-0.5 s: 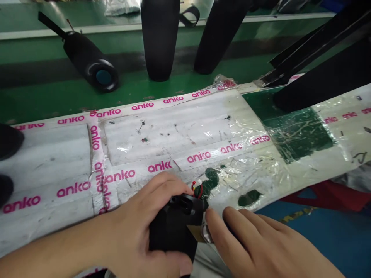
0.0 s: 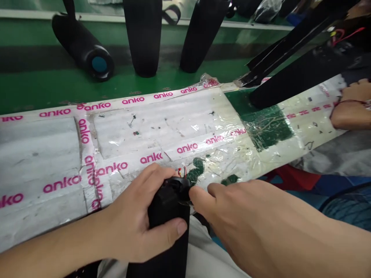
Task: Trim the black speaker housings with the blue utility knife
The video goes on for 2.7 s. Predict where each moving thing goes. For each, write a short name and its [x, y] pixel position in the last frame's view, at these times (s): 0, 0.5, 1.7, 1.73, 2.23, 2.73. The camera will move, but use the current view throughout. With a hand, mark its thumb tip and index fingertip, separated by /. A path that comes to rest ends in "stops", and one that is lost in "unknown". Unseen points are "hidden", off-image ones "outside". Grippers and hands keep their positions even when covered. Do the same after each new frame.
black speaker housing: [164, 230] [159, 237] [177, 235] [176, 235] [176, 226] [175, 223]
blue utility knife: [206, 220] [210, 214] [202, 238] [200, 233] [195, 220] [199, 219]
left hand: [180, 222]/[184, 180] [177, 227]/[178, 184] [184, 247]/[162, 208] [184, 247]/[163, 208] [183, 247]/[178, 194] [192, 247]/[173, 209]
right hand: [232, 227]/[211, 226] [222, 214]/[205, 212] [218, 236]/[196, 217] [218, 234]/[194, 215] [215, 223]/[189, 210] [201, 214]/[193, 210]

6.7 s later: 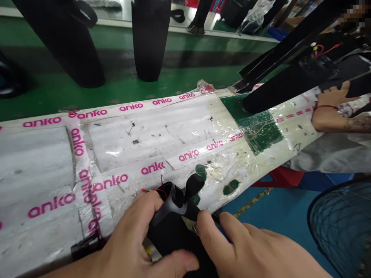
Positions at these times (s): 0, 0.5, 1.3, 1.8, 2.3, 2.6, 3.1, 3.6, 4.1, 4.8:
black speaker housing: [180, 236] [184, 239] [208, 240] [204, 235] [170, 253] [170, 250] [171, 246] [172, 244] [177, 241] [179, 263]
blue utility knife: hidden hidden [244, 217] [241, 225] [220, 241] [201, 230] [201, 232] hidden hidden [213, 231]
left hand: [183, 253]/[167, 219] [185, 239]/[168, 205] [187, 238]/[176, 194] [186, 229]/[181, 189] [160, 250]/[181, 208] [163, 251]/[182, 209] [164, 254]/[185, 202] [161, 249]/[184, 210] [168, 244]/[183, 208] [182, 246]/[185, 227]

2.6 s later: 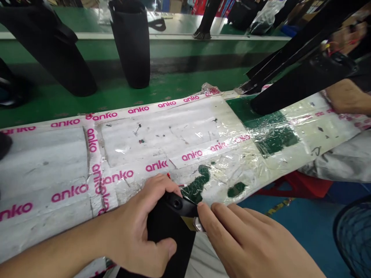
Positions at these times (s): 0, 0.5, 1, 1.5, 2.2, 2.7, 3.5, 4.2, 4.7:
black speaker housing: [168, 238] [169, 235] [170, 233] [175, 233] [176, 251] [179, 241] [181, 232] [183, 243] [180, 240]
blue utility knife: [200, 225] [199, 227] hidden hidden [212, 228] [204, 235] [213, 228] [226, 234] [238, 239]
left hand: [162, 240]/[181, 202] [163, 243]/[184, 196] [161, 238]/[183, 202] [168, 236]/[183, 202] [180, 237]/[183, 218] [182, 241]/[186, 224] [183, 239]/[187, 219] [191, 232]/[191, 218] [185, 237]/[182, 221]
right hand: [220, 230]/[196, 209] [213, 224]/[196, 209] unknown

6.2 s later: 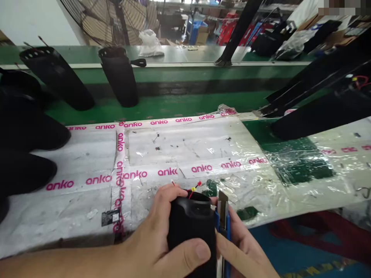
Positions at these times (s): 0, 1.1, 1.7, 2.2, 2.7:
black speaker housing: [192, 238] [190, 230] [184, 230] [186, 226] [192, 239]
blue utility knife: [223, 232] hidden hidden [213, 227] hidden
left hand: [201, 256]/[189, 196] [200, 236]/[188, 203] [189, 236]/[184, 199] [195, 234]/[184, 200] [195, 228]/[189, 194]

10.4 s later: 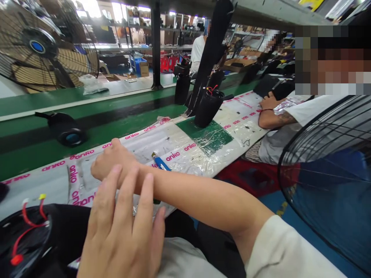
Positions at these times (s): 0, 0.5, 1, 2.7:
black speaker housing: [49, 239] [49, 239] [40, 214] [131, 216]
blue utility knife: [162, 164] [162, 164] [150, 172] hidden

